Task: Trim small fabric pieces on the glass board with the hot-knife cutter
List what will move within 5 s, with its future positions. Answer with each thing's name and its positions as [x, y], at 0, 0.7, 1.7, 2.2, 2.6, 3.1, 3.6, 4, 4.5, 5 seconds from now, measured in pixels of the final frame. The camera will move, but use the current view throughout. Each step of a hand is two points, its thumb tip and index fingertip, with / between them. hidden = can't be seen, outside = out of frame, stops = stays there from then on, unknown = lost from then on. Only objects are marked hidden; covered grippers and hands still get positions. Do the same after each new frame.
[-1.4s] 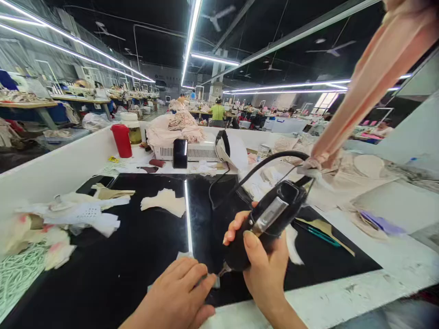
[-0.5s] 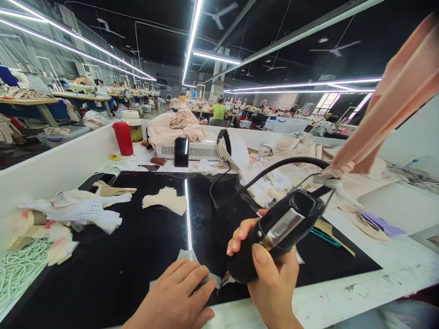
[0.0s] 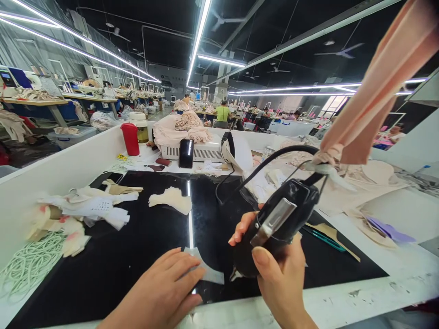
black hot-knife cutter: [274, 226] [202, 222] [196, 231] [230, 212] [223, 209] [219, 211] [216, 217] [209, 228] [229, 214] [236, 210]
translucent white fabric piece: [196, 266] [172, 278] [161, 283] [185, 273] [188, 271] [187, 272] [185, 276] [178, 283] [187, 269] [180, 258]
left hand: [200, 295]/[208, 277] [153, 289]/[163, 280] [149, 273]/[162, 271] [152, 276]/[167, 281] [170, 292]/[187, 258] [171, 307]/[186, 260] [168, 314]/[187, 258] [168, 318]/[184, 260] [171, 302]/[174, 283] [152, 232]/[166, 238]
right hand: [248, 239]/[258, 216] [176, 229]/[192, 207] [170, 238]/[184, 217] [209, 211]/[222, 200] [202, 212]/[214, 198] [197, 215]/[210, 200] [194, 222]/[205, 206] [187, 233]/[199, 212] [208, 215]/[218, 202] [212, 209]/[225, 200]

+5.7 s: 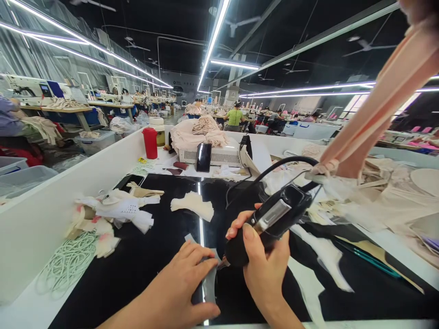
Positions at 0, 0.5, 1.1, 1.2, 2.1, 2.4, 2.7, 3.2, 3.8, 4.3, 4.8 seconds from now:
black hot-knife cutter: [269, 223] [270, 225] [270, 234] [268, 233] [291, 243] [300, 220] [282, 232] [278, 235] [287, 237] [281, 238] [283, 245]
translucent white fabric piece: [207, 270] [207, 270] [207, 273] [208, 273] [215, 270] [220, 273] stops
left hand: [213, 320]/[221, 267] [214, 325]/[221, 267] [214, 325]/[220, 269] [214, 324]/[221, 268] [203, 279]/[213, 268] [208, 287]/[214, 296] [206, 291]/[218, 287] [207, 293]/[218, 285] [208, 314]/[222, 287] [208, 316]/[224, 290] [207, 322]/[221, 296]
right hand: [243, 221]/[255, 212] [245, 223]/[258, 212] [242, 234]/[256, 219] [242, 234]/[255, 219] [261, 241]/[271, 226] [273, 216]/[288, 211] [253, 231]/[265, 217] [250, 236]/[261, 221] [256, 236]/[267, 219] [252, 237]/[263, 223] [255, 245]/[264, 227]

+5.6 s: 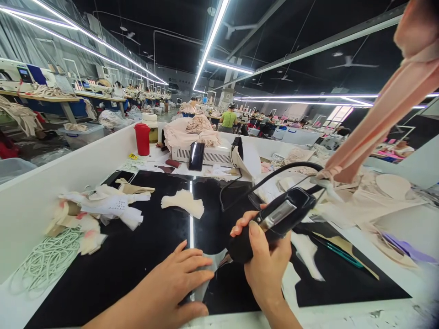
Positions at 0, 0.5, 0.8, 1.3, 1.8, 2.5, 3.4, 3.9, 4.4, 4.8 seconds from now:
black hot-knife cutter: [272, 222] [278, 219] [274, 217] [275, 208] [280, 198] [301, 202] stops
translucent white fabric piece: [210, 269] [211, 268] [211, 268] [202, 270] [200, 259] [183, 219] [184, 201] stops
translucent white fabric piece: [290, 280] [290, 280] [290, 280] [290, 280] [290, 280] [290, 280] [290, 280] [290, 280] [305, 273] [298, 268]
left hand: [203, 317]/[218, 281] [204, 317]/[217, 281] [201, 310]/[216, 280] [189, 266]/[196, 262] [195, 261]/[186, 262] [181, 216]/[179, 213] [179, 201]/[178, 203] [238, 279]/[244, 289] [263, 288]/[272, 286] [267, 292]/[274, 279]
right hand: [249, 219]/[260, 211] [258, 212]/[269, 206] [255, 212]/[263, 210] [272, 211]/[265, 201] [276, 224]/[303, 206] [194, 221]/[195, 228] [197, 273]/[196, 274] [291, 291]/[286, 282] [294, 289]/[282, 286] [292, 289]/[280, 288]

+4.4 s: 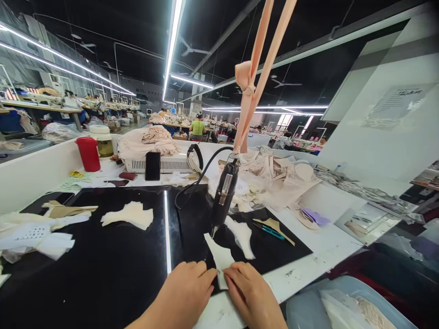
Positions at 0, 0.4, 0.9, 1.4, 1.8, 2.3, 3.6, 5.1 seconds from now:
translucent white fabric piece: [221, 257] [219, 255] [217, 257] [220, 233] [239, 229] [195, 305] outside [147, 277]
translucent white fabric piece: [241, 234] [241, 234] [241, 234] [241, 234] [241, 234] [241, 234] [241, 234] [233, 229]
left hand: [205, 283]/[214, 279] [210, 286]/[216, 272] [201, 285]/[213, 282] [207, 284]/[214, 280] [208, 282]/[217, 279] [200, 273]/[200, 275] [146, 292]/[139, 295] [137, 285]/[142, 280]
right hand: [231, 276]/[223, 276] [230, 276]/[222, 279] [229, 273]/[224, 281] [232, 221]/[231, 228] [262, 212]/[250, 215] [214, 271]/[206, 269] [176, 294]/[166, 297] [232, 231]/[233, 222]

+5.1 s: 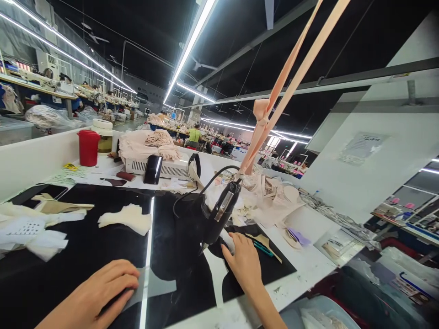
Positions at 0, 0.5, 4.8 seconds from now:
translucent white fabric piece: [150, 285] [150, 285] [138, 286]
translucent white fabric piece: [228, 241] [235, 243] outside
left hand: [132, 294]/[138, 289] [130, 293]/[138, 287] outside
right hand: [227, 244]/[229, 235] [239, 231]/[237, 234] unknown

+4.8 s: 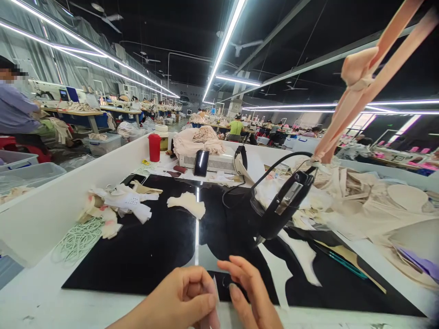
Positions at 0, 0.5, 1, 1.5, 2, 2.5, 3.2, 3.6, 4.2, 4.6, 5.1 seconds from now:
black hot-knife cutter: [285, 205] [285, 205] [285, 205] [285, 205] [285, 205] [285, 205] [285, 205] [285, 205] [258, 204] [243, 205] [244, 204]
translucent white fabric piece: [215, 291] [207, 263] [204, 259] [204, 260] [204, 260] [206, 257] [211, 259] [216, 269] stops
left hand: [228, 298]/[212, 304] [203, 263]/[203, 254] [193, 259]/[191, 266] [192, 260]/[191, 267] [192, 259]/[192, 266] [203, 258]/[205, 266] [211, 267]/[211, 266] [215, 279]/[215, 275] [213, 280]/[210, 277] stops

